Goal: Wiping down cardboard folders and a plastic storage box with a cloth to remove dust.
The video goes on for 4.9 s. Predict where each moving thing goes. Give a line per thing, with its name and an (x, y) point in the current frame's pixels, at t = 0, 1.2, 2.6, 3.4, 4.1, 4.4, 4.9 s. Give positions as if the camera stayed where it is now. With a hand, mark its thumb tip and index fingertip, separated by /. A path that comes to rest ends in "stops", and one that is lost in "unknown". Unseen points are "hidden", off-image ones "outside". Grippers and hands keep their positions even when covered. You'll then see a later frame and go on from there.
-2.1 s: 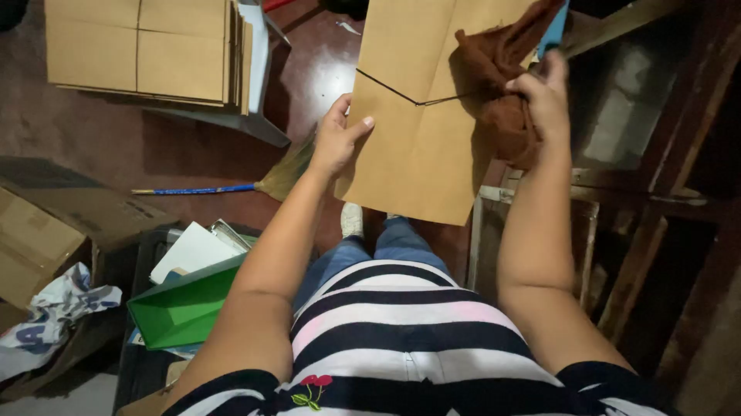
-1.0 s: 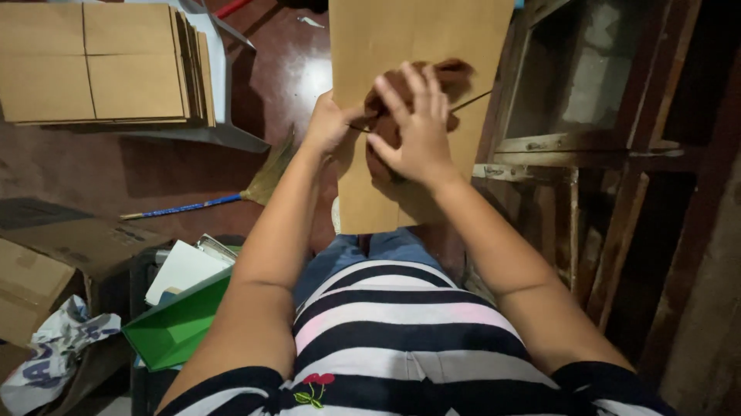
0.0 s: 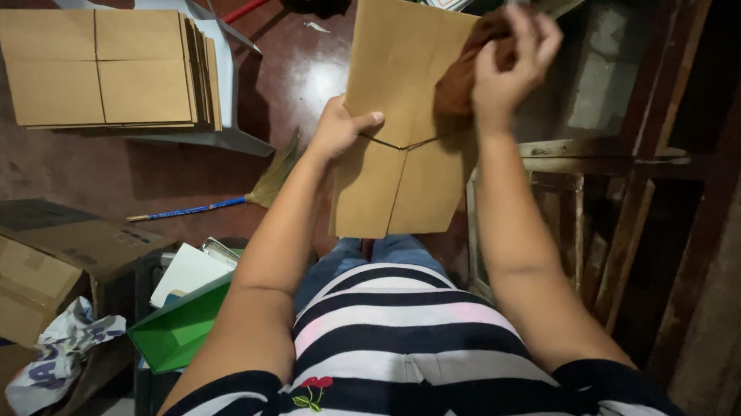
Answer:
brown cardboard folder with elastic cord: (408, 127) (405, 98) (458, 68) (447, 77) (442, 72) (456, 124) (466, 126)
brown cloth: (475, 67) (463, 130) (424, 130) (498, 107) (473, 120) (468, 96) (431, 92)
left hand: (382, 119)/(379, 105) (350, 85)/(345, 80) (396, 101)/(400, 85) (391, 101)/(394, 84) (388, 100)/(390, 84) (408, 134)/(419, 110) (409, 143)/(417, 129)
right hand: (501, 46)/(511, 9) (478, 116)/(486, 105) (415, 121)/(419, 90) (500, 93)/(532, 54) (468, 120)/(512, 90) (476, 82)/(497, 46) (428, 101)/(457, 67)

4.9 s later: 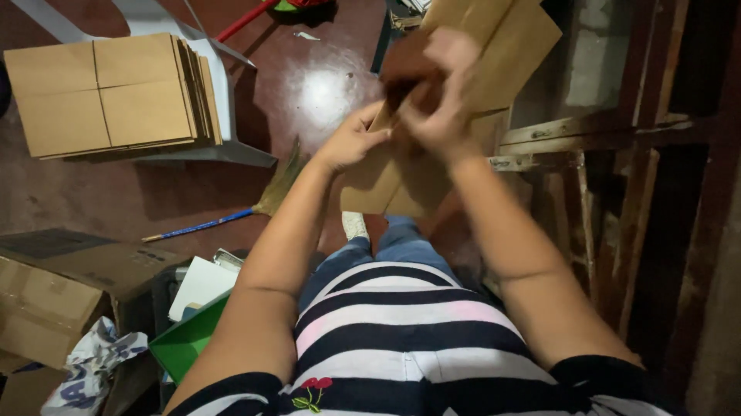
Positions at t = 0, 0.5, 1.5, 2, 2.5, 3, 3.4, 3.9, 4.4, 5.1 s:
brown cardboard folder with elastic cord: (452, 110) (408, 101) (455, 99) (504, 95) (483, 94) (469, 94) (487, 66) (477, 58) (498, 31) (463, 20)
brown cloth: (411, 79) (443, 104) (521, 161) (470, 59) (565, 52) (537, 35) (455, 94) (525, 86) (514, 68) (530, 76)
left hand: (397, 132)/(404, 118) (368, 128)/(375, 95) (394, 63)/(389, 59) (435, 79)/(435, 52) (445, 74)/(445, 55) (427, 73)/(425, 62) (420, 51)/(417, 37) (423, 40)/(415, 27) (442, 63)/(446, 45) (402, 31)/(403, 14)
right hand: (410, 88)/(433, 50) (454, 95)/(489, 65) (510, 127)/(518, 94) (461, 82)/(478, 38) (578, 52)/(611, 9) (558, 11)/outside (445, 116)/(437, 90) (525, 82)/(573, 46) (520, 59)/(546, 17) (531, 61)/(568, 38)

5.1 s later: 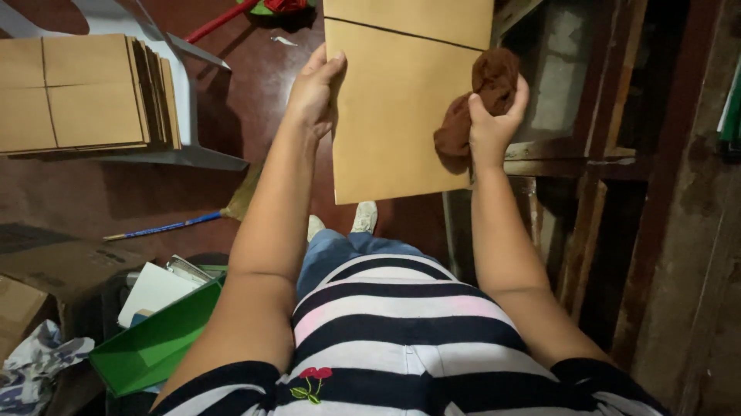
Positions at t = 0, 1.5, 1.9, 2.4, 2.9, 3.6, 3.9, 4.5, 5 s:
brown cardboard folder with elastic cord: (408, 49) (404, 50) (426, 42) (416, 54) (382, 101) (329, 134) (335, 117) (351, 88) (390, 89)
brown cloth: (477, 106) (439, 109) (389, 113) (484, 95) (445, 93) (396, 110) (467, 84) (427, 109) (431, 134)
left hand: (342, 56)/(346, 39) (364, 113)/(359, 89) (373, 118)/(368, 90) (363, 136)/(358, 107) (349, 104)/(355, 81) (342, 130)/(368, 109) (343, 124)/(368, 102) (330, 110)/(336, 96) (285, 102)/(288, 111)
right hand: (477, 92)/(512, 73) (442, 107)/(458, 85) (386, 116)/(398, 81) (475, 90)/(528, 73) (458, 88)/(472, 56) (410, 108)/(370, 108) (490, 84)/(483, 59) (429, 97)/(422, 94) (437, 139)/(426, 133)

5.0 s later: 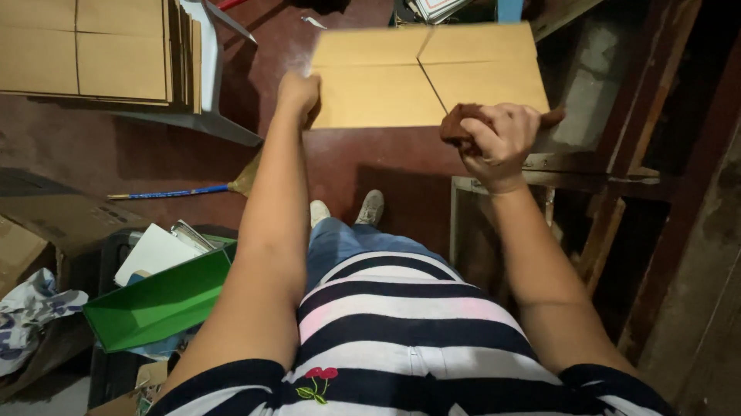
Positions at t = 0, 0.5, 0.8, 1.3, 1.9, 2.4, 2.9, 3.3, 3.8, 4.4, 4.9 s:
brown cardboard folder with elastic cord: (426, 76) (476, 104) (451, 85) (385, 65) (303, 68) (202, 57) (90, 44) (75, 37) (85, 44) (146, 99) (146, 99)
brown cloth: (465, 125) (415, 95) (440, 103) (460, 72) (382, 50) (252, 18) (136, 17) (116, 6) (123, 13) (132, 73) (189, 197)
left hand: (315, 79)/(316, 88) (387, 94)/(385, 83) (362, 83)/(365, 71) (308, 65)/(312, 56) (227, 55)/(177, 38) (226, 126)/(212, 123) (156, 113)/(131, 116) (142, 99)/(124, 98) (151, 103)/(127, 105) (142, 104)/(83, 100) (190, 218)/(140, 235)
right hand: (470, 131)/(461, 123) (413, 85)/(433, 53) (448, 83)/(464, 55) (459, 55)/(470, 18) (374, 31)/(377, 3) (244, 3)/outside (132, 5)/outside outside outside (133, 58)/(104, 53) (180, 186)/(157, 189)

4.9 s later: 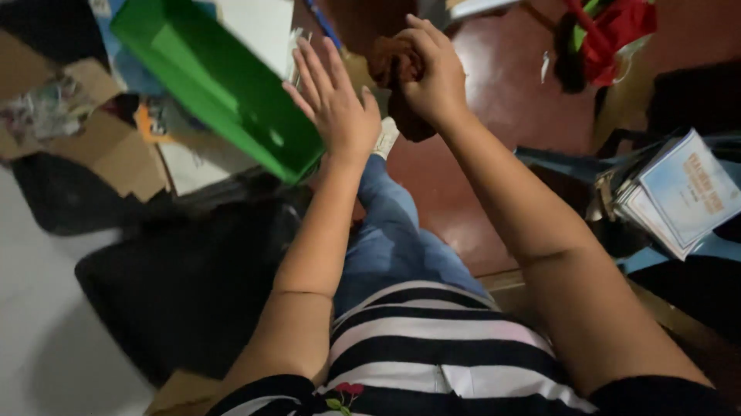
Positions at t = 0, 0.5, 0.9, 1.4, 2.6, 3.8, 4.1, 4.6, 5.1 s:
brown cloth: (399, 81) (307, 132) (344, 134) (495, 206) (549, 304) (596, 226) (511, 230) (596, 255) (475, 233)
green plastic storage box: (220, 79) (230, 88) (271, 73) (489, 135) (534, 242) (556, 257) (579, 268) (567, 247) (598, 265)
left hand: (364, 85)/(326, 40) (263, 133)/(206, 120) (274, 130)/(271, 123) (429, 160)/(434, 132) (514, 226)/(530, 208) (521, 223)/(570, 206) (548, 224)/(601, 220) (552, 203)/(609, 193) (589, 219)/(642, 207)
right hand: (409, 65)/(397, 38) (299, 114)/(291, 87) (337, 127)/(341, 108) (498, 196)/(516, 168) (543, 299)/(594, 296) (583, 219)/(632, 213) (519, 227)/(516, 234) (579, 234)/(585, 234) (490, 214)/(483, 214)

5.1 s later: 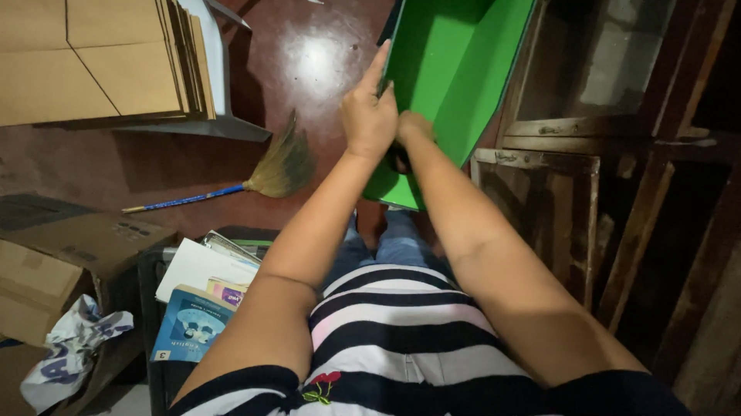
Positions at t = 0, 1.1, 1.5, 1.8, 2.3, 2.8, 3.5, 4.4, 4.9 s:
brown cloth: (402, 156) (375, 113) (399, 50) (390, 133) (427, 49) (451, 72) (386, 147) (451, 164) (487, 174)
green plastic storage box: (446, 81) (401, 69) (433, 88) (437, 82) (447, 93) (460, 95) (400, 64) (399, 82) (438, 112)
left hand: (388, 88)/(384, 43) (353, 74)/(334, 47) (382, 100)/(370, 69) (384, 90)/(374, 56) (389, 127)/(396, 76) (394, 115)/(401, 76) (357, 76)/(343, 48) (375, 84)/(344, 47) (396, 61)/(378, 42)
right hand: (387, 138)/(389, 140) (372, 92)/(368, 97) (400, 1)/outside (405, 51)/(397, 52) outside (437, 79)/(467, 61) (380, 127)/(384, 124) (444, 101)/(447, 82) (492, 142)/(491, 110)

